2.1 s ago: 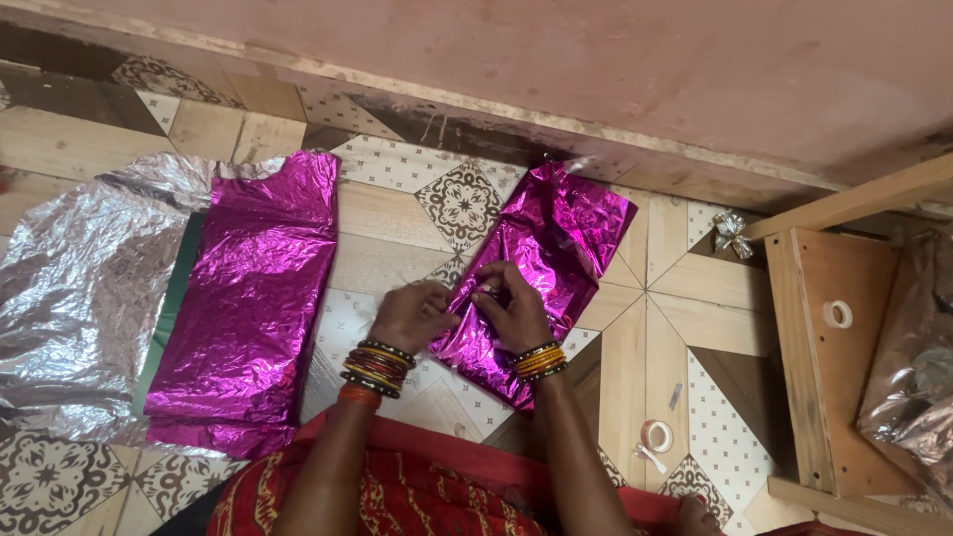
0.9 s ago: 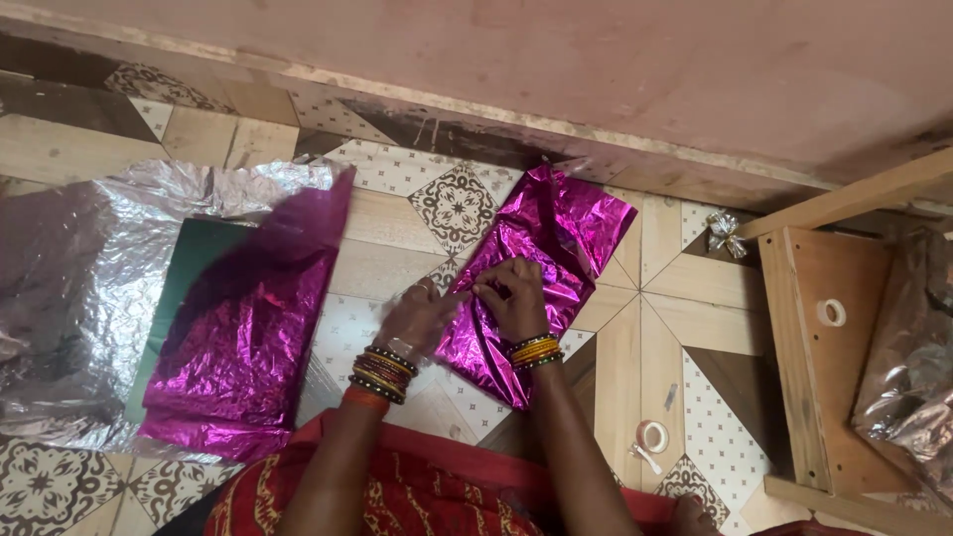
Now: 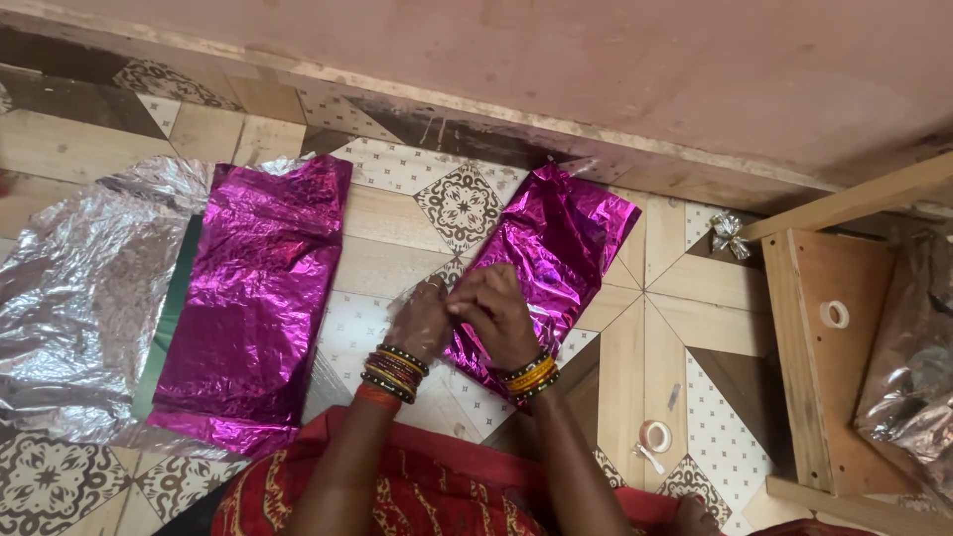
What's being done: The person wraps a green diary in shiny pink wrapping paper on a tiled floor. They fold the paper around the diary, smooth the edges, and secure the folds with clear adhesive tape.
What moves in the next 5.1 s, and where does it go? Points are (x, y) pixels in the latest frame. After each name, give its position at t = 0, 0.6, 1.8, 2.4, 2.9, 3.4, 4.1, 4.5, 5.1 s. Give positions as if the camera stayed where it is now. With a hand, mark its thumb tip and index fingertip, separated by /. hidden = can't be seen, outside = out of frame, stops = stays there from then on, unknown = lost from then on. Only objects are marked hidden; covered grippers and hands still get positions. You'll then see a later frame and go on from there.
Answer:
shiny pink foil-wrapped package: (541, 280) (543, 278) (542, 280) (543, 281) (542, 282) (543, 281) (547, 283) (525, 279) (464, 279)
left hand: (445, 317)/(452, 309) (468, 320)/(475, 290) (470, 319)/(476, 290) (475, 316)/(471, 287) (468, 316)/(466, 281) (469, 320)/(463, 297) (474, 304)/(459, 299) (489, 328)/(467, 318) (426, 281)/(380, 322)
right hand: (453, 303)/(450, 301) (497, 271)/(489, 268) (494, 274)/(491, 265) (483, 297)/(479, 286) (475, 303)/(470, 296) (471, 316)/(464, 310) (532, 299)/(526, 287) (579, 289)/(596, 290) (565, 290)/(562, 279)

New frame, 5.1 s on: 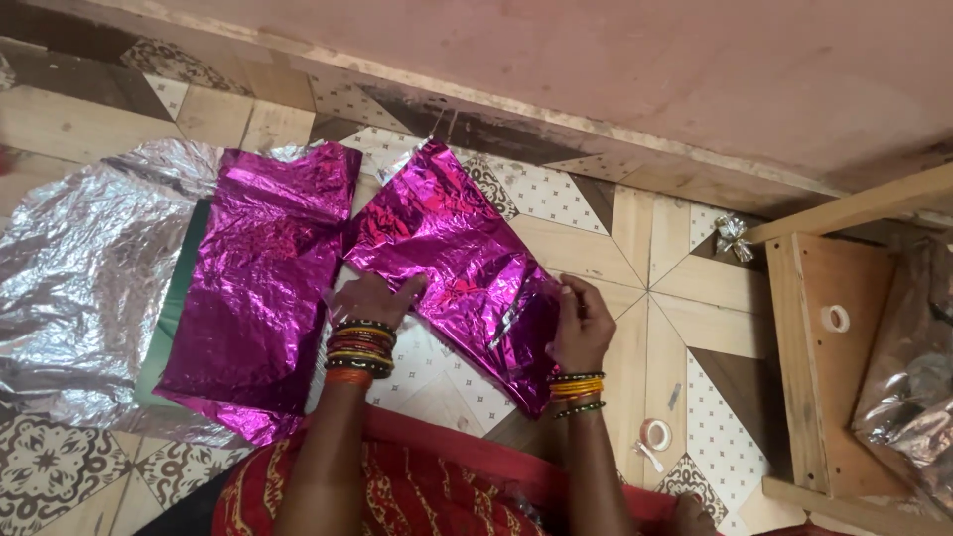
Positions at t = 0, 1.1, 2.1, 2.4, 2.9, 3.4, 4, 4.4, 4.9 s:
shiny pink foil-wrapped package: (465, 275) (481, 275) (497, 271) (499, 284) (504, 305) (500, 310) (504, 319) (524, 338) (527, 341)
left hand: (426, 276)/(380, 317) (370, 267)/(359, 259) (372, 296)/(362, 304) (390, 257)/(367, 239) (400, 276)/(372, 250) (411, 275)/(382, 231) (411, 282)/(404, 247) (416, 330)/(424, 294) (419, 314)/(436, 295)
right hand: (565, 288)/(562, 277) (453, 344)/(439, 299) (490, 323)/(456, 289) (492, 365)/(466, 311) (486, 315)/(484, 274) (482, 252)/(478, 234) (475, 268)/(463, 251) (489, 299)/(482, 281) (490, 299)/(492, 277)

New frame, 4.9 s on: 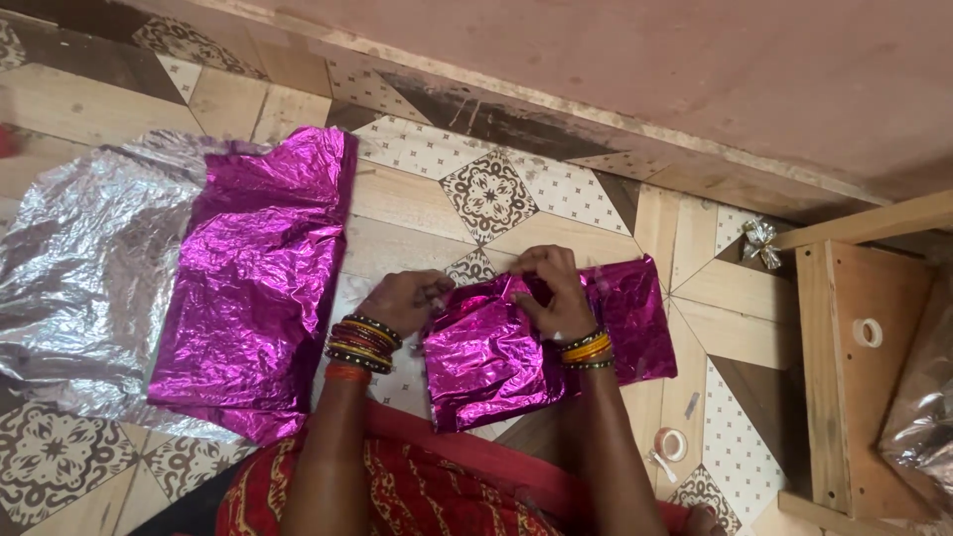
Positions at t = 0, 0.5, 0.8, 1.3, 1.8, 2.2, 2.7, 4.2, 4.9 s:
shiny pink foil-wrapped package: (545, 341) (548, 337) (547, 337) (541, 325) (536, 325) (535, 330) (533, 325) (526, 306) (511, 321)
left hand: (434, 307)/(452, 289) (417, 278)/(428, 277) (447, 272)/(423, 269) (440, 260)/(435, 252) (439, 257)/(445, 247) (458, 273)/(472, 265) (539, 360)/(541, 337) (513, 300)/(502, 296) (448, 287)/(436, 281)
right hand: (508, 296)/(512, 273) (501, 307)/(505, 290) (495, 310)/(491, 291) (505, 284)/(501, 248) (501, 281)/(497, 253) (504, 276)/(504, 265) (507, 271)/(508, 259) (516, 251)/(515, 243) (526, 268)/(535, 260)

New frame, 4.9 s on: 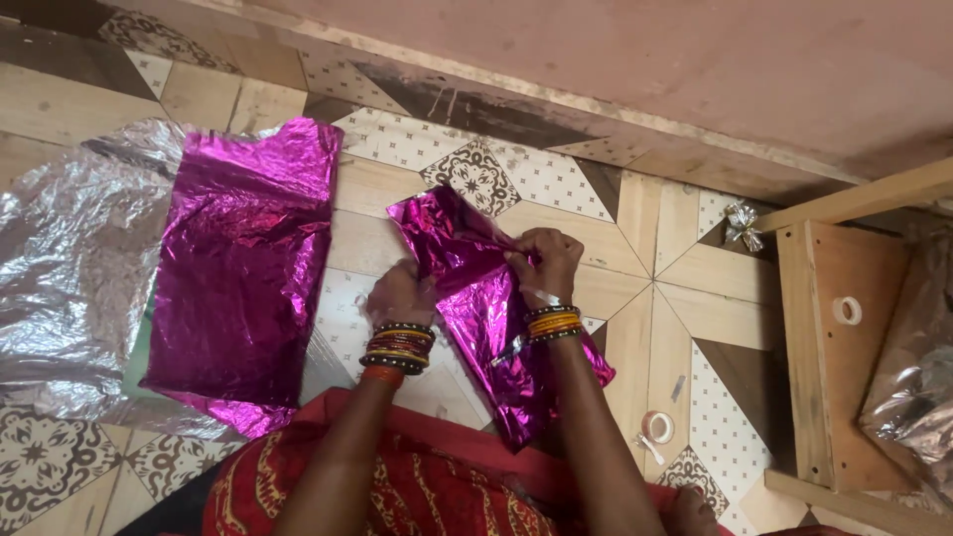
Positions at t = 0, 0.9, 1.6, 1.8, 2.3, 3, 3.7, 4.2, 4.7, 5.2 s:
shiny pink foil-wrapped package: (496, 313) (497, 329) (498, 333) (501, 333) (504, 337) (503, 341) (502, 341) (516, 354) stops
left hand: (432, 280)/(419, 275) (432, 283)/(433, 295) (436, 282)/(435, 278) (442, 284)/(442, 271) (467, 290)/(470, 274) (460, 278)/(451, 270) (467, 285)/(456, 284) (433, 288)/(410, 291) (443, 297)/(430, 275) (483, 341)/(491, 294)
right hand: (509, 259)/(518, 251) (504, 259)/(512, 259) (478, 270)/(482, 255) (474, 268)/(480, 257) (493, 272)/(486, 257) (483, 263)/(489, 260) (477, 255)/(483, 192) (511, 293)/(498, 283) (516, 329)/(497, 317) (516, 325)/(499, 313)

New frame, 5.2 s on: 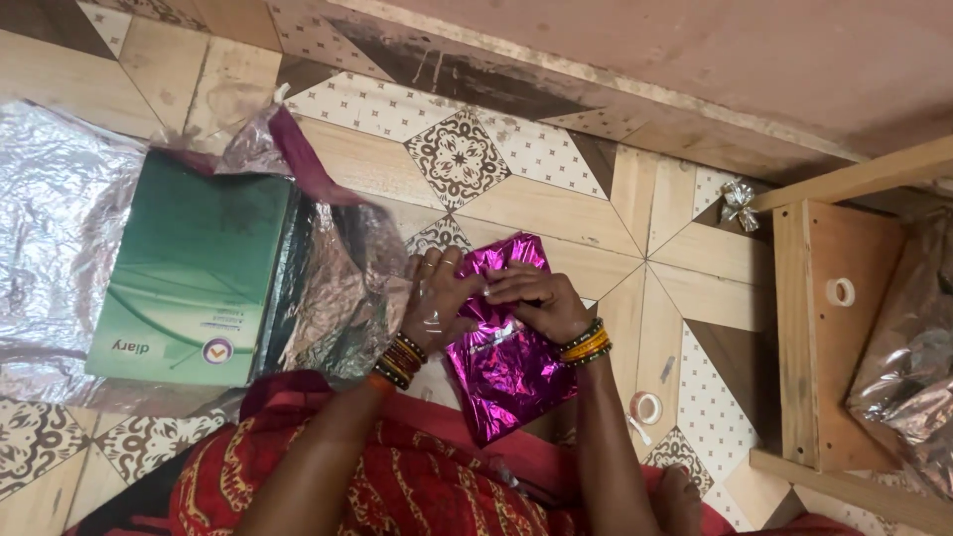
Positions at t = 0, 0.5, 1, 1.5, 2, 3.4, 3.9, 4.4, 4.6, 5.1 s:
shiny pink foil-wrapped package: (506, 339) (511, 340) (515, 338) (489, 301) (493, 293) (484, 278) (485, 281) (456, 298) (438, 311) (456, 282)
left hand: (475, 328)/(484, 279) (494, 320)/(482, 290) (499, 307)/(477, 236) (461, 269)/(421, 268) (417, 238)/(412, 231) (460, 350)/(418, 297) (445, 355)/(406, 318) (416, 291)/(390, 286) (398, 263)/(384, 285) (410, 226)/(369, 222)
right hand: (509, 312)/(492, 300) (521, 317)/(498, 299) (551, 291)/(550, 248) (520, 244)/(539, 208) (537, 229)/(537, 229) (479, 354)/(535, 248) (476, 355)/(526, 240) (479, 296)/(546, 233) (467, 271)/(512, 239) (512, 224)/(507, 215)

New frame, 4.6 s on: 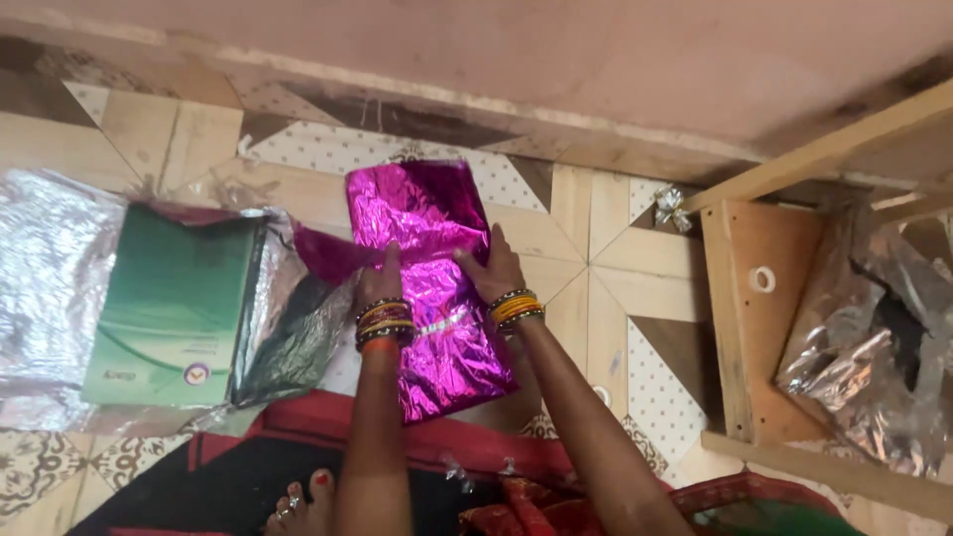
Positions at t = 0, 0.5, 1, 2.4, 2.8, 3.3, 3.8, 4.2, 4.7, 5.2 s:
shiny pink foil-wrapped package: (435, 295) (448, 266) (506, 182) (503, 192) (515, 205) (508, 217) (525, 237) (523, 243) (517, 243) (514, 243)
left hand: (395, 253)/(385, 276) (403, 217)/(368, 218) (466, 183)/(448, 158) (452, 174)/(438, 142) (458, 177)/(443, 155) (447, 178)/(452, 158) (462, 194)/(462, 169) (462, 196)/(461, 172) (460, 194)/(461, 171) (454, 192)/(455, 171)
right hand: (458, 255)/(498, 226) (494, 209)/(490, 203) (573, 173)/(577, 168) (514, 194)/(506, 178) (507, 273)/(502, 270) (619, 214)/(616, 208) (591, 162)/(610, 183) (598, 172)/(611, 159) (602, 176)/(582, 182) (616, 182)/(600, 187)

